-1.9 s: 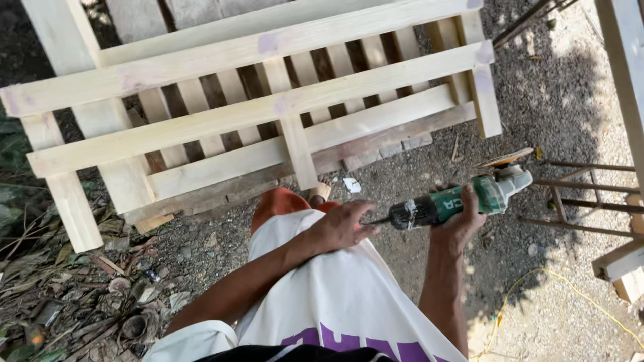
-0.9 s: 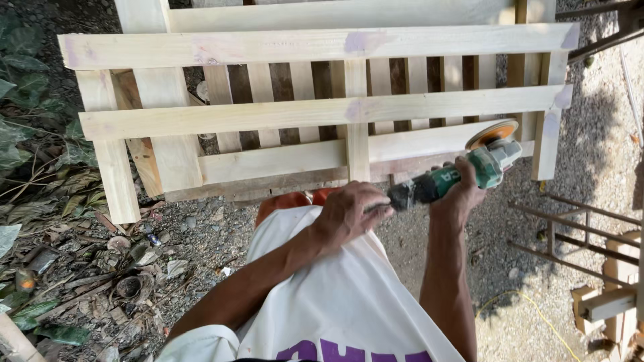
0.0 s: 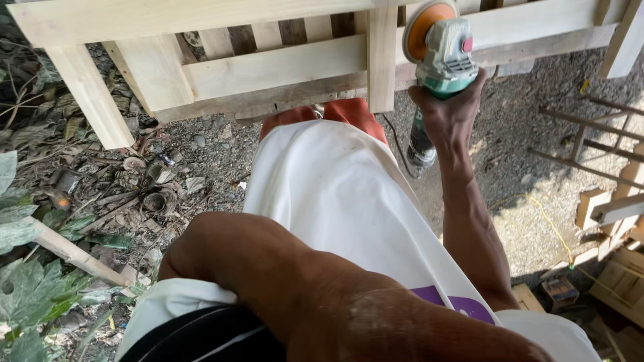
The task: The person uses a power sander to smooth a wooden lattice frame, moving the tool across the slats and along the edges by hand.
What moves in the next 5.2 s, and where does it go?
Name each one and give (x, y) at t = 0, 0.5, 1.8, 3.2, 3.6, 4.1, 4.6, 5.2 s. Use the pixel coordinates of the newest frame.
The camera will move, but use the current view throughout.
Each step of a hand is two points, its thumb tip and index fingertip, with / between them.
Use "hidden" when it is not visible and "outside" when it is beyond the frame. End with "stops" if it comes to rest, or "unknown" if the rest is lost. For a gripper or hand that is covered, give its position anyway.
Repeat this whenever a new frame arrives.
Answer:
green angle grinder sander with orange disc: (445, 74) (408, 55) (376, 45) (606, 21) (582, 33) (597, 23) (604, 31) (542, 28)
left hand: (391, 343)/(394, 320) (199, 18)/(188, 15) (187, 17)/(182, 43) (181, 59)/(181, 72) (176, 64)/(177, 75) (176, 54)/(175, 60) (179, 58)/(180, 75) (190, 43)/(183, 56)
right hand: (409, 104)/(455, 79) (389, 79)/(429, 51) (370, 68)/(398, 34) (576, 41)/(625, 20) (552, 56)/(601, 37) (568, 49)/(615, 28) (572, 57)/(623, 37) (515, 48)/(565, 29)

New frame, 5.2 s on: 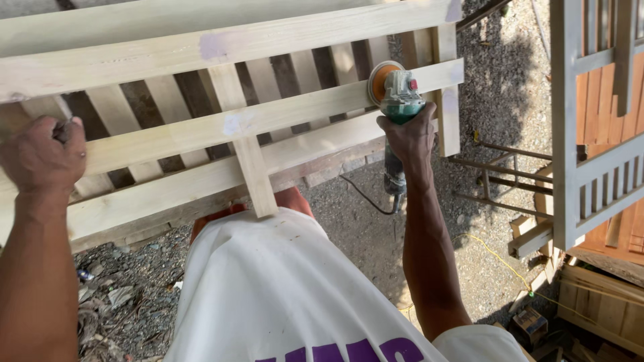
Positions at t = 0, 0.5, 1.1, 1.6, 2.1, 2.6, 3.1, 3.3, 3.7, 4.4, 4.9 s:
green angle grinder sander with orange disc: (401, 107) (241, 124) (292, 110) (112, 160) outside outside outside outside outside (78, 67) outside
left hand: (69, 132)/(63, 145) (62, 111)/(54, 124) (58, 105)/(53, 119) (98, 185)/(83, 185) outside outside outside outside outside outside outside
right hand: (383, 123)/(419, 107) (236, 145)/(260, 117) (283, 128)/(307, 106) (119, 185)/(130, 147) outside outside outside outside outside (75, 95)/(95, 51) outside

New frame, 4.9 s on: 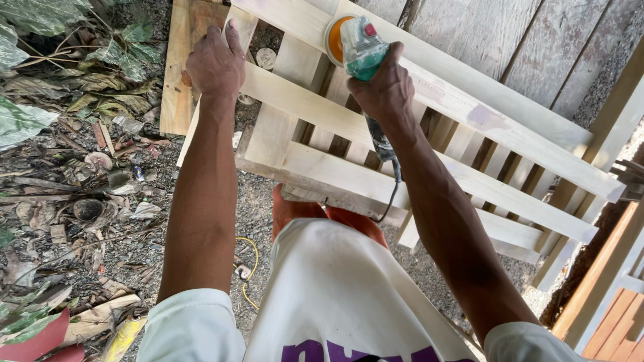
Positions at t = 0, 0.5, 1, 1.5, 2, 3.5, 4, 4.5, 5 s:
green angle grinder sander with orange disc: (365, 60) (370, 68) (466, 129) (492, 138) (500, 152) (499, 146) (539, 172) (568, 192) (581, 205)
left hand: (232, 26)/(218, 34) (235, 23)/(220, 32) (240, 26)/(226, 42) (271, 28)/(228, 4) (359, 63)/(338, 24) (361, 49)/(344, 11) (378, 50)/(345, 9) (414, 63)/(384, 24) (492, 116)/(473, 98)
right hand: (357, 82)/(388, 53) (360, 87)/(395, 61) (448, 138)/(488, 130) (473, 150)/(510, 144) (484, 159)/(516, 158) (484, 157)/(517, 152) (520, 174)/(553, 180) (551, 196)/(580, 199) (566, 205)/(592, 212)

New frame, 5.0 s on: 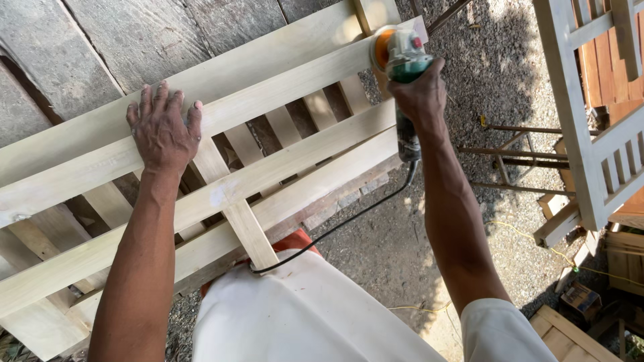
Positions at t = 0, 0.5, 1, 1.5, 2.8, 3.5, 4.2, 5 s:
green angle grinder sander with orange disc: (408, 68) (423, 68) (427, 57) (433, 50) outside outside outside outside
left hand: (198, 102)/(179, 92) (202, 102)/(182, 95) (202, 98)/(181, 91) (197, 98)/(179, 91) outside outside outside outside
right hand: (393, 82)/(426, 64) (408, 79)/(442, 61) (415, 70)/(448, 50) (416, 68)/(452, 47) outside outside outside outside

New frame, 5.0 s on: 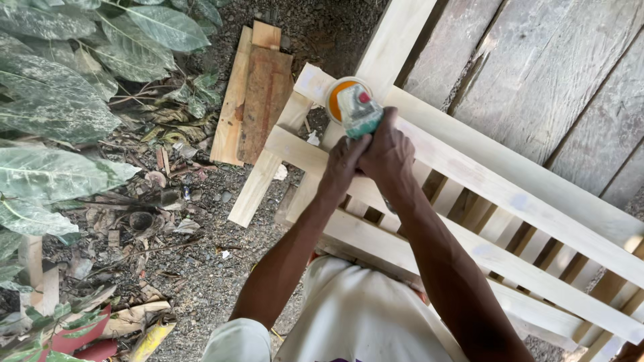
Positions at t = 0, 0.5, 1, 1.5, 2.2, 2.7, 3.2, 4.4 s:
green angle grinder sander with orange disc: (362, 119) (337, 111) (329, 104) (402, 149) (407, 161) (492, 217) (529, 246) (620, 306)
left hand: (362, 137)/(365, 129) (339, 128)/(350, 126) (329, 120)/(340, 118) (403, 165)/(405, 162) (410, 176)/(411, 170) (491, 232)/(480, 226) (532, 263)/(505, 253) (511, 230)/(505, 194)
right hand: (354, 138)/(383, 115) (344, 136)/(366, 106) (336, 126)/(353, 106) (396, 166)/(424, 152) (407, 186)/(429, 171) (481, 227)/(513, 227) (509, 250)/(545, 258) (605, 304)/(631, 320)

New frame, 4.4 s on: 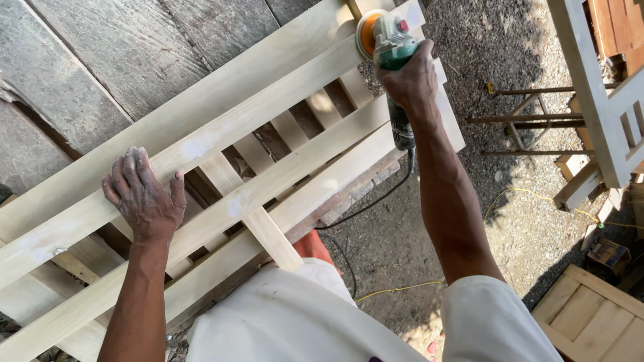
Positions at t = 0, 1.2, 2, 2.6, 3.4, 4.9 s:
green angle grinder sander with orange disc: (396, 53) (465, 162) (436, 137) (440, 137) (440, 139) (448, 152)
left hand: (181, 172)/(142, 151) (297, 181)/(284, 157) (308, 168)/(287, 158) (307, 168)/(286, 161) (308, 169)/(287, 160) (306, 169)/(284, 165)
right hand: (384, 68)/(418, 50) (450, 169)/(480, 164) (422, 147)/(451, 141) (425, 144)/(452, 139) (423, 143)/(456, 140) (433, 159)/(463, 158)

